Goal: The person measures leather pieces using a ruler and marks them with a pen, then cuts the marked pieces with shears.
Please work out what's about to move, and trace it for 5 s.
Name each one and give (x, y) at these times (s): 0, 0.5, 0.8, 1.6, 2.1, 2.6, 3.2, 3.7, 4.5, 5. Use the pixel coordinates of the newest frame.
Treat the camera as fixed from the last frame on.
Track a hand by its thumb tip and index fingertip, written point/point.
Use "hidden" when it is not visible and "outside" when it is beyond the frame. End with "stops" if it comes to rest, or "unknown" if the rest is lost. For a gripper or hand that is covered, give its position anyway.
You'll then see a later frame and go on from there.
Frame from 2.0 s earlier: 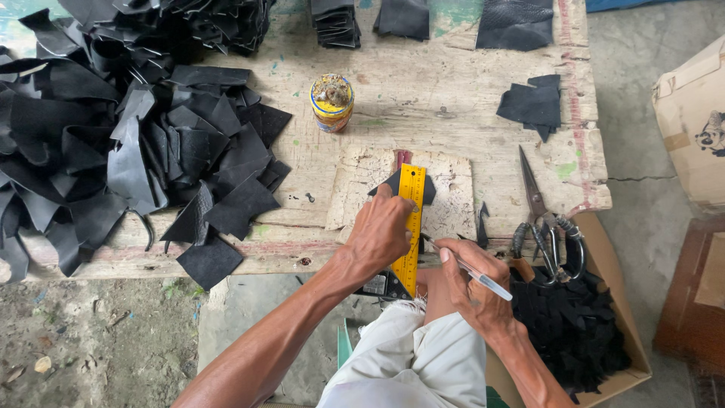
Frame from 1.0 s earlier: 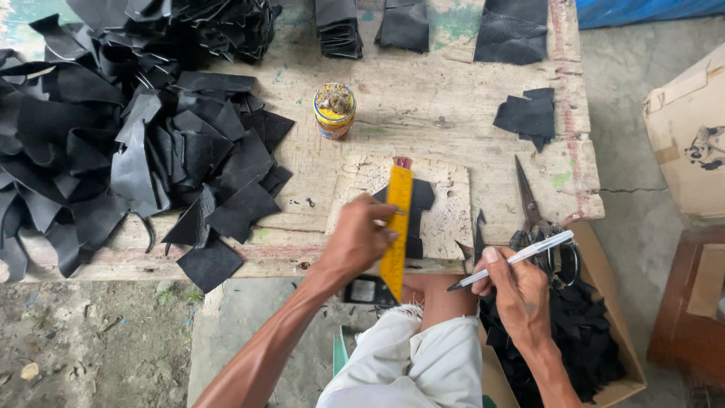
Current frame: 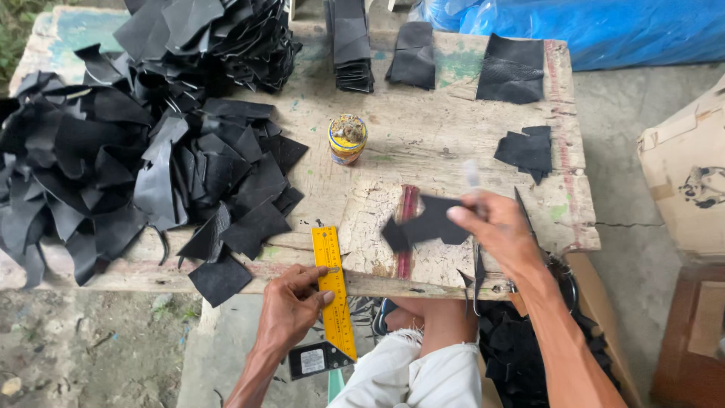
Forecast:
yellow try-square ruler: (333, 290) (334, 292) (334, 291) (398, 253) (413, 244) stops
clear white pen: (473, 187) (455, 273) (442, 253) (454, 242) (473, 243) (473, 246) (471, 242) (471, 242) (489, 232) (496, 232)
notched black leather piece: (428, 224) (429, 245) stops
left hand: (331, 294)/(328, 270) (329, 295)/(327, 269) (329, 293)/(328, 268) (389, 255)/(397, 233) (408, 247)/(415, 225) (408, 243)/(415, 224) (409, 244)/(416, 223) (409, 246)/(416, 224) stops
right hand: (453, 217)/(456, 209) (444, 287)/(445, 282) (435, 291)/(448, 245) (446, 266)/(457, 248) (459, 261)/(462, 248) (459, 259)/(461, 246) (459, 259)/(461, 246) (458, 260)/(460, 246) (473, 248)/(469, 244) (482, 245)/(469, 247)

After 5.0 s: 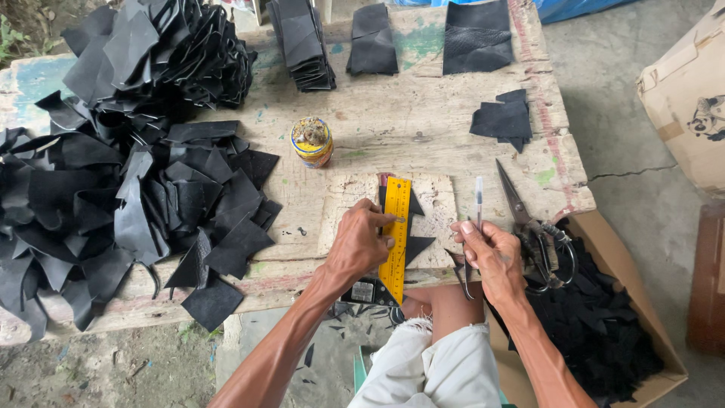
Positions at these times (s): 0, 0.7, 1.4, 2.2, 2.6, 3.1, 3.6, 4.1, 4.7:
yellow try-square ruler: (395, 238) (395, 235) (396, 234) (397, 237) (398, 235) (392, 236) (359, 270) (351, 263) (350, 263)
clear white pen: (479, 210) (478, 208) (488, 209) (480, 222) (480, 221) (495, 223) (432, 237) (434, 237) (435, 247)
notched black leather piece: (413, 240) (413, 240) (413, 240) (413, 240) (413, 240) (413, 240) (413, 240) (396, 230) (396, 230)
left hand: (390, 241)/(394, 218) (390, 240)/(395, 216) (390, 239)/(395, 214) (392, 240)/(397, 217) (393, 239)/(398, 217) (385, 239)/(392, 216) (353, 275)/(363, 249) (346, 265)/(356, 240) (345, 265)/(354, 241)
right hand: (465, 226)/(454, 229) (463, 224)/(454, 227) (473, 217)/(458, 221) (454, 211)/(449, 202) (454, 210)/(450, 203) (468, 215)/(454, 219) (434, 248)/(427, 231) (440, 247)/(436, 236) (436, 252)/(438, 242)

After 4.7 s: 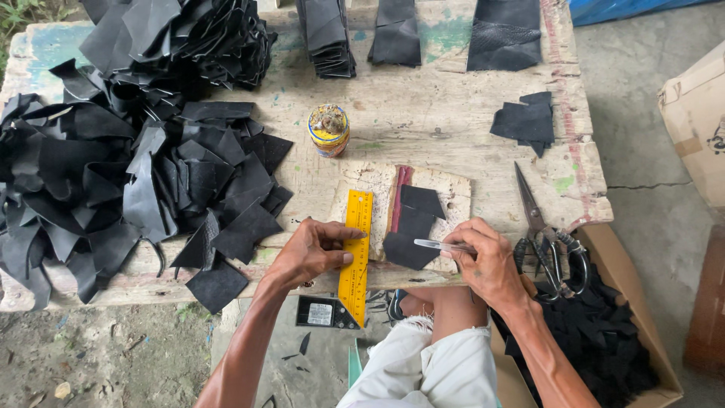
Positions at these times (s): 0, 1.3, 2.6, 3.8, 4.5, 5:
yellow try-square ruler: (356, 256) (321, 230) stops
clear white pen: (444, 246) (423, 227) (463, 217) (478, 195) (466, 207) (456, 197)
notched black leather piece: (415, 227) (412, 221) (420, 225) (427, 213) (445, 203) (430, 219)
left hand: (351, 258)/(361, 235) (319, 231)/(321, 215) (403, 261)/(383, 237) (438, 192)/(442, 177) (406, 193)/(411, 182) (401, 258)/(401, 236)
right hand: (445, 251)/(447, 241) (413, 252)/(421, 211) (455, 232)/(462, 195) (449, 236)/(461, 203) (456, 236)/(454, 206) (462, 222)/(448, 206)

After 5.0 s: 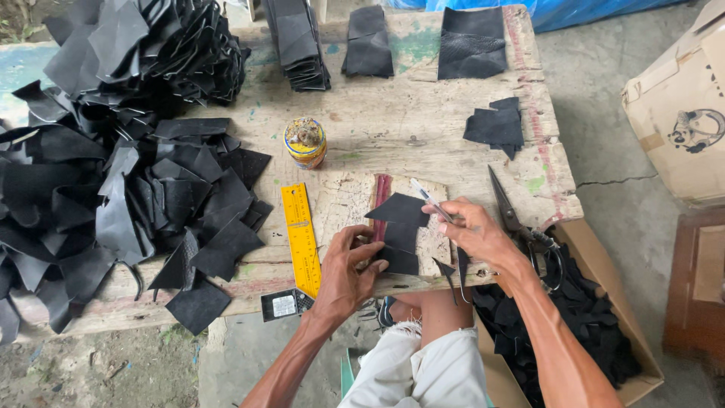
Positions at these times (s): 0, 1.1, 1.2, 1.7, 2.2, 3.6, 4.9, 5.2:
yellow try-square ruler: (302, 240) (302, 240) (302, 240) (302, 240) (302, 240) (305, 240) (363, 251) (375, 243)
clear white pen: (434, 203) (431, 207) (431, 206) (421, 209) (444, 218) (414, 214) stops
left hand: (383, 267)/(381, 245) (391, 273)/(388, 247) (391, 275)/(390, 248) (395, 278)/(393, 251) (399, 272)/(400, 237) (316, 257)/(291, 228) (358, 269)/(358, 235) (366, 260)/(372, 226)
right hand: (441, 227)/(427, 212) (419, 251)/(428, 207) (417, 254)/(429, 207) (414, 271)/(432, 202) (428, 245)/(434, 214) (415, 268)/(418, 202) stops

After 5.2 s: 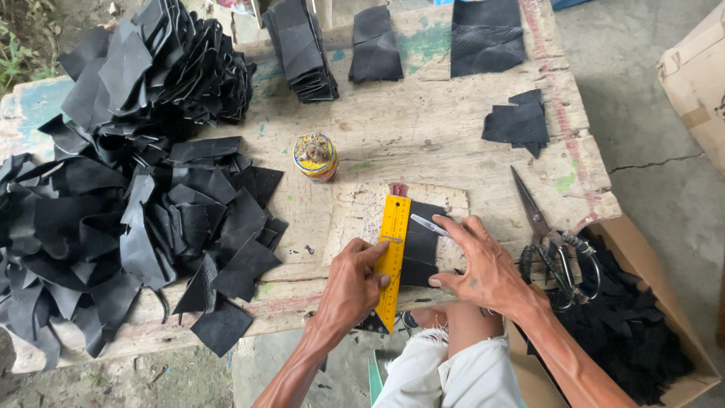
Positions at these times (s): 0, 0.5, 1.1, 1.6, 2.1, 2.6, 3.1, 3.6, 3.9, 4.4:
clear white pen: (432, 226) (432, 227) (433, 226) (432, 226) (543, 211) (488, 229) (464, 226) (457, 227) (449, 241) (447, 270)
right hand: (433, 285)/(436, 213) (435, 287)/(435, 217) (433, 288)/(436, 218) (431, 288)/(435, 218) (528, 216)/(504, 220) (459, 218)/(450, 209) (437, 219)/(431, 207) (430, 220)/(429, 209) (425, 232)/(423, 219) (426, 260)/(422, 245)

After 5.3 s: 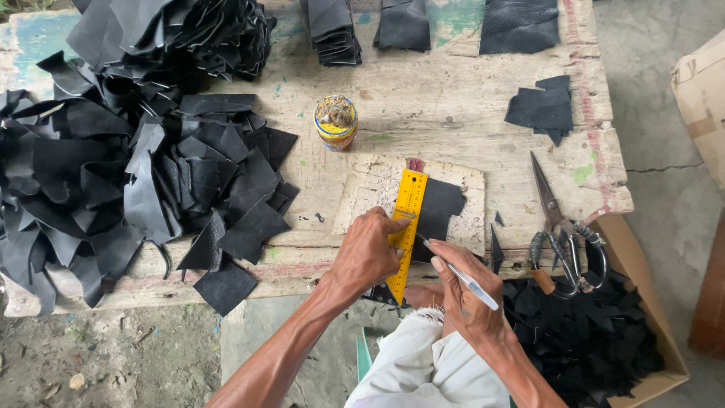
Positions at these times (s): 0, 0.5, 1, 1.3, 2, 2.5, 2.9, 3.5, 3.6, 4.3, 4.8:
yellow try-square ruler: (403, 235) (404, 234) (403, 233) (403, 234) (305, 226) stops
clear white pen: (459, 273) (457, 289) (526, 246) (432, 239) (434, 235) (438, 233) (456, 199) (463, 205) (463, 206) (479, 199) (496, 162)
left hand: (396, 255)/(405, 220) (396, 254)/(405, 220) (392, 253)/(404, 220) (398, 252)/(405, 222) (307, 243)/(300, 214) (412, 252)/(415, 218) (407, 247)/(415, 215) (406, 248)/(412, 209) (405, 248)/(412, 209) (399, 245)/(428, 196) (398, 242)/(429, 197)
right hand: (436, 261)/(433, 247) (433, 274)/(431, 261) (500, 247)/(485, 255) (434, 257)/(435, 234) (432, 261)/(438, 232) (436, 262)/(440, 230) (454, 220)/(458, 200) (458, 219)/(461, 203) (458, 220)/(460, 204) (467, 211)/(468, 203) (497, 191)/(500, 162)

